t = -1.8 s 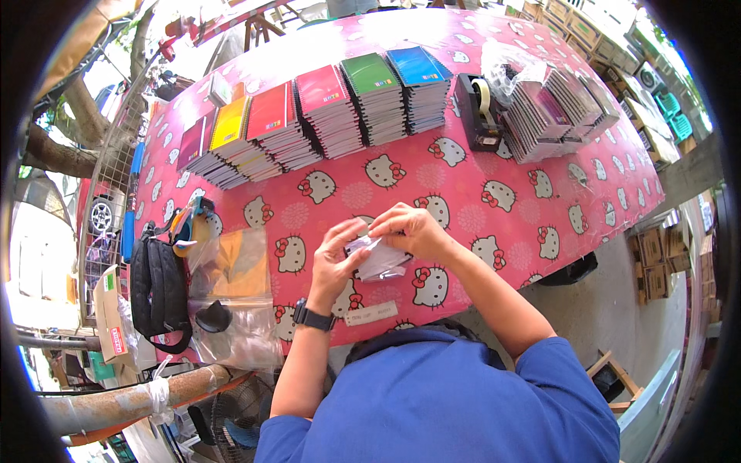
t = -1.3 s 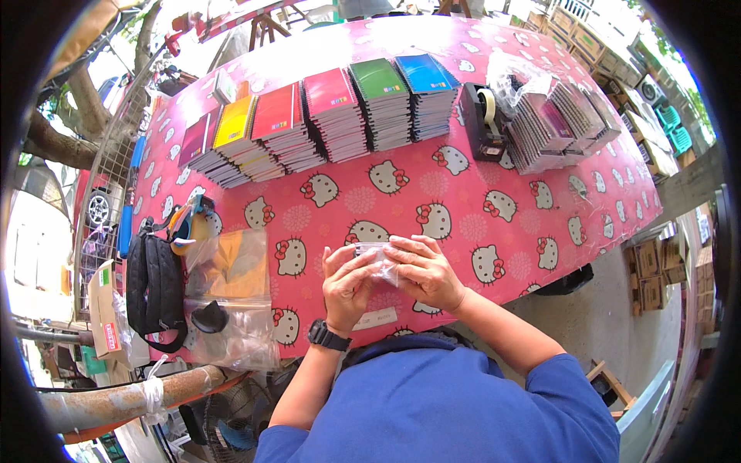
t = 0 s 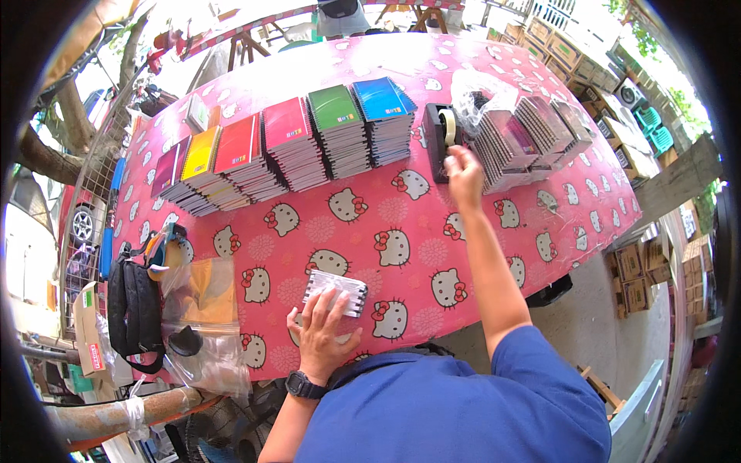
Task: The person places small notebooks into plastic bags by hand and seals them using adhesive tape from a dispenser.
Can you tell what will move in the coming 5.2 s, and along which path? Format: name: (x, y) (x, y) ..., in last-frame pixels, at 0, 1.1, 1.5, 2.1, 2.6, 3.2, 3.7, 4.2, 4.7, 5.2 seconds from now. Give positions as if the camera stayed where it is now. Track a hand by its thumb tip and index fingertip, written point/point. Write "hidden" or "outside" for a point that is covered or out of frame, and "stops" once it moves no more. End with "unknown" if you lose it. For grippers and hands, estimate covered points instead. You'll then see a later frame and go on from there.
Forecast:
plastic-wrapped notebook bundle: (336, 294) (343, 285) (341, 284) (414, 216) (507, 113) (515, 134) stops
clear plastic bag: hidden hidden hidden hidden hidden (199, 332) (195, 328) (219, 292) (327, 230) (363, 276)
black paperweight: (184, 340) (184, 340) (184, 340) (184, 340) (184, 340) (184, 340) (188, 335) (154, 317) (183, 324) (183, 324)
left hand: (358, 333)/(345, 297) (364, 329)/(353, 285) (356, 321)/(358, 270) (379, 227)/(337, 195) (325, 310)/(304, 286) (239, 363)/(239, 359) (206, 331)/(195, 317) (178, 321)/(169, 318) (203, 329)/(188, 316) (333, 291)/(325, 271)
right hand: (441, 162)/(442, 156) (338, 283)/(353, 258) (338, 272)/(345, 266) (416, 255)/(430, 198) (500, 125)/(512, 106) (235, 342)/(232, 337) (240, 334)/(241, 331) (265, 248)/(267, 258) (339, 274)/(340, 272) (375, 288)/(393, 266)

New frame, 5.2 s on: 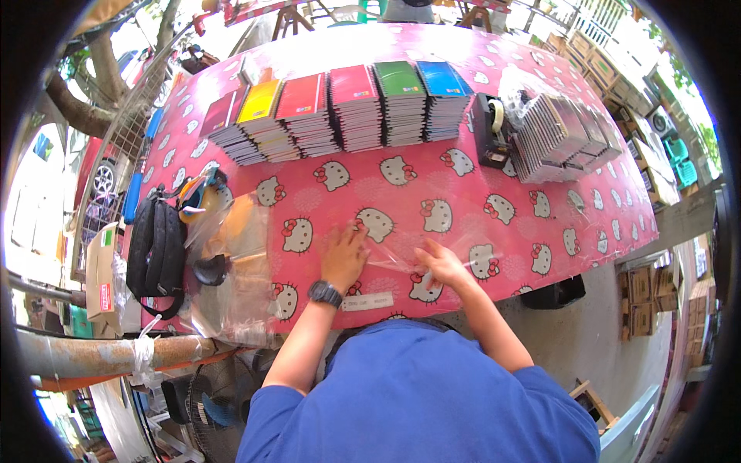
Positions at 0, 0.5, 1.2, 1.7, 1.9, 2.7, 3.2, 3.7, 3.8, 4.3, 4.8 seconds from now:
clear plastic bag: (405, 237) (409, 225) (339, 226) (314, 234) (304, 231) (310, 233) (303, 227) stops
black paperweight: (211, 270) (211, 270) (211, 270) (211, 270) (211, 270) (294, 260) (286, 263) stops
purple spiral notebooks: (221, 112) (221, 112) (221, 112) (221, 112) (221, 112) (221, 112) (226, 110) (191, 185) (231, 226) (341, 240) (341, 240)
yellow spiral notebooks: (259, 101) (259, 101) (259, 101) (259, 101) (259, 101) (259, 101) (259, 101) (259, 101) (259, 101) (261, 101) (248, 112)
left hand: (371, 252)/(365, 232) (375, 240)/(371, 214) (355, 240)/(342, 217) (313, 266)/(298, 244) (314, 272)/(299, 251) (313, 289)/(306, 266) (283, 275)/(275, 262) (204, 260)/(176, 251) (233, 245)/(212, 228) (335, 241)/(332, 235) (338, 239)/(331, 232)
right hand: (414, 252)/(430, 237) (407, 247)/(405, 226) (368, 263)/(370, 223) (389, 244)/(390, 213) (344, 245)/(337, 218) (329, 265)/(308, 234) (234, 120)/(238, 111) (207, 181)/(218, 171) (235, 203)/(248, 194) (268, 125)/(270, 117) (267, 106)/(268, 100)

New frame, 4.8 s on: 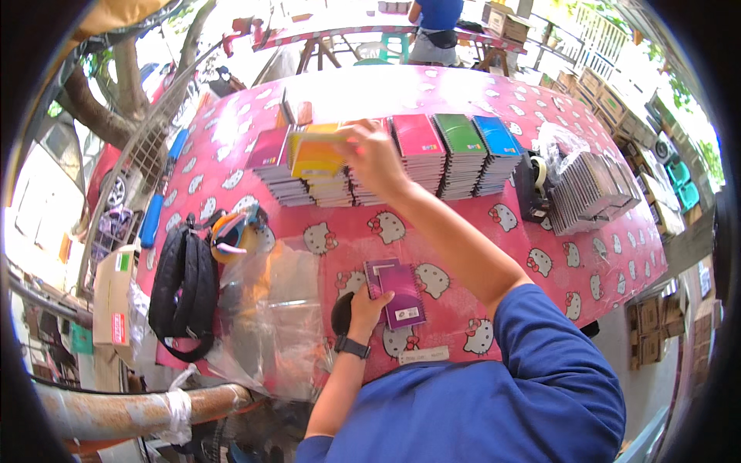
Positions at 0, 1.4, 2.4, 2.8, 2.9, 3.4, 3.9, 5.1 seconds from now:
purple spiral notebooks: (396, 294) (368, 281) (372, 281) (376, 287) (377, 307) (372, 291) (371, 302) (366, 283)
yellow spiral notebooks: (317, 154) (398, 289) (401, 288) (389, 299) (387, 312) (388, 309) (384, 312) hidden
red spiral notebooks: hidden (361, 149) (366, 175) (410, 274) (399, 284) (399, 284) (400, 298) (379, 251)
pink spiral notebooks: (417, 134) (417, 134) (417, 134) (417, 134) (417, 134) (412, 137) (418, 233) (391, 321)
green spiral notebook: (460, 133) (460, 133) (460, 133) (460, 133) (460, 133) (460, 133) (460, 133) (403, 297)
left hand: (389, 292)/(380, 284) (388, 286)/(382, 280) (390, 287)/(384, 282) (365, 271)/(384, 274) (382, 280)/(384, 278) (393, 286)/(384, 281) (375, 277)/(379, 278) (384, 291)/(376, 281)
right hand: (336, 150)/(336, 143) (384, 159)/(380, 155) (389, 176)/(372, 166) (413, 261)/(410, 254) (403, 273)/(407, 268) (429, 162)/(425, 142) (436, 204)/(431, 207) (423, 203)/(427, 179)

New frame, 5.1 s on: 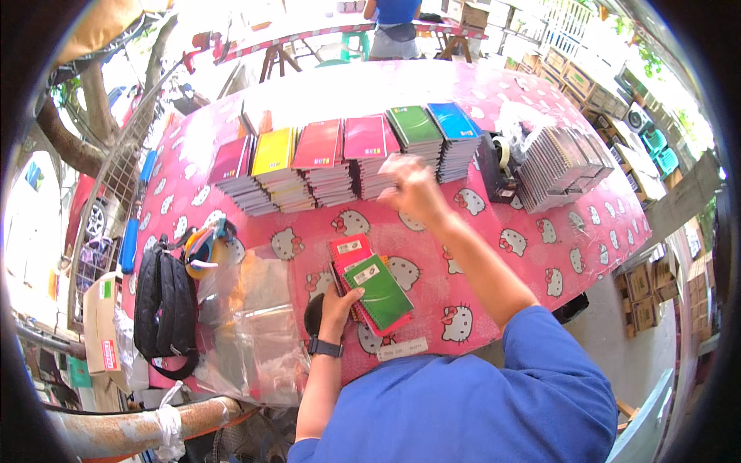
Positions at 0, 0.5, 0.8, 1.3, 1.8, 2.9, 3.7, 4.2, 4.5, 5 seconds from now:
purple spiral notebooks: (339, 281) (344, 279) (336, 280) (351, 260) (373, 259) (459, 250) (405, 270) (398, 271) (391, 281) (394, 277)
red spiral notebooks: (351, 249) (355, 247) (349, 251) (376, 229) (378, 270) (460, 264) (412, 280) (400, 287) stops
pink spiral notebooks: (368, 317) (399, 326) (394, 328) (396, 261) hidden hidden hidden hidden hidden hidden
green spiral notebook: (377, 292) (381, 296) (376, 300) (421, 254) hidden hidden hidden hidden hidden hidden
blue spiral notebook: (453, 120) (460, 122) (456, 142) (396, 309) (388, 296) (459, 291) (444, 288) (434, 290) (425, 299) (425, 296)
left hand: (359, 288)/(350, 279) (357, 283)/(353, 275) (354, 284)/(346, 277) (388, 300)/(361, 268) (389, 297)/(358, 251) (428, 314)/(398, 275) (416, 302)/(371, 264) (401, 313)/(360, 282) (405, 315)/(366, 284) (407, 311)/(374, 290)
right hand: (389, 196)/(390, 172) (464, 138)/(461, 126) (464, 157)/(469, 151) (403, 303)/(405, 254) (389, 295)/(384, 246) (460, 293)/(467, 249) (428, 302)/(407, 247) (424, 303)/(404, 264) (415, 311)/(397, 271) (416, 304)/(400, 267)

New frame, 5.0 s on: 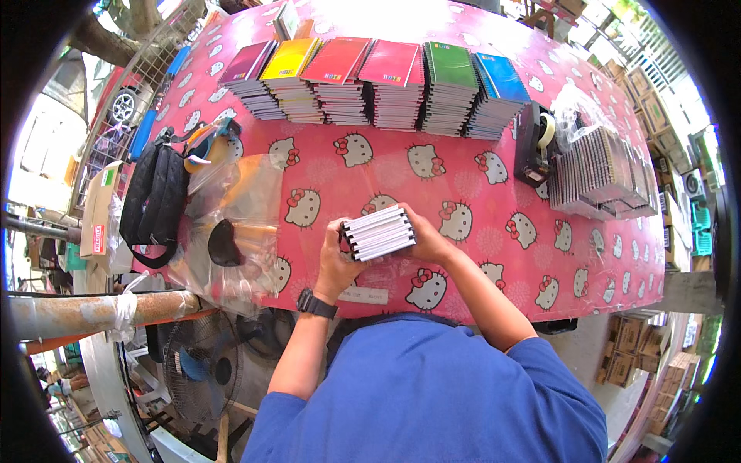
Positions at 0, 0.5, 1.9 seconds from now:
clear plastic bag: (376, 212) (376, 212) (396, 216)
blue spiral notebook: (384, 250) (373, 209) (374, 206)
left hand: (377, 257)/(349, 224) (365, 206)/(346, 202) (386, 220)/(351, 191)
right hand: (389, 253)/(384, 208) (374, 211)/(384, 198) (410, 198)/(416, 188)

